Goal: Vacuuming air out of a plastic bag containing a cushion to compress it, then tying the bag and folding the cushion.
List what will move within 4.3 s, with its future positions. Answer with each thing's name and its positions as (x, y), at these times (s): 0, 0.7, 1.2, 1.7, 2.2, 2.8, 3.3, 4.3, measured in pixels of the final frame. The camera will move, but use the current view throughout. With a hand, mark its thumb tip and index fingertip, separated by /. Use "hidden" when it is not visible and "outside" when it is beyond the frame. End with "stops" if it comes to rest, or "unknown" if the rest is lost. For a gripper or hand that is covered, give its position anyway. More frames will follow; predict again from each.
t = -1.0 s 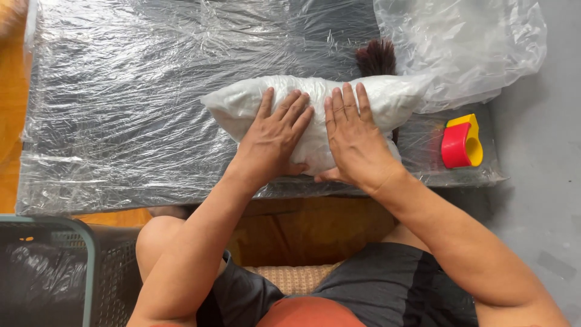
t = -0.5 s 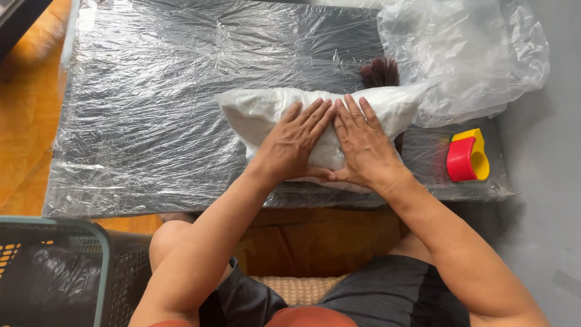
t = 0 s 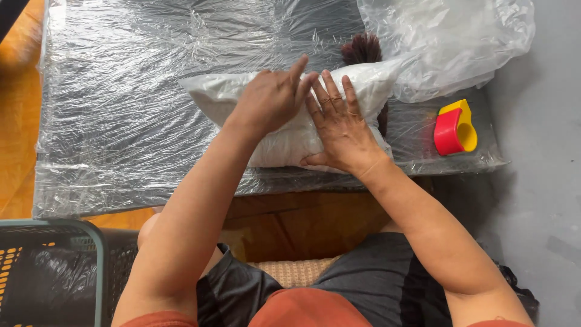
white cushion in clear plastic bag: (300, 114) (304, 109) (300, 110) (300, 115) (294, 132) (294, 128) stops
left hand: (313, 77)/(303, 56) (302, 75)/(273, 74) (304, 94)/(267, 70) (297, 96)/(261, 86) (299, 114)/(250, 100) (270, 106)/(248, 101) (282, 111)/(246, 92) (314, 125)/(308, 109)
right hand: (301, 162)/(307, 87) (356, 109)/(383, 71) (311, 110)/(368, 76) (317, 108)/(361, 83) (300, 119)/(338, 102) (333, 121)/(341, 106) (345, 134)/(348, 118) (467, 262)/(472, 264)

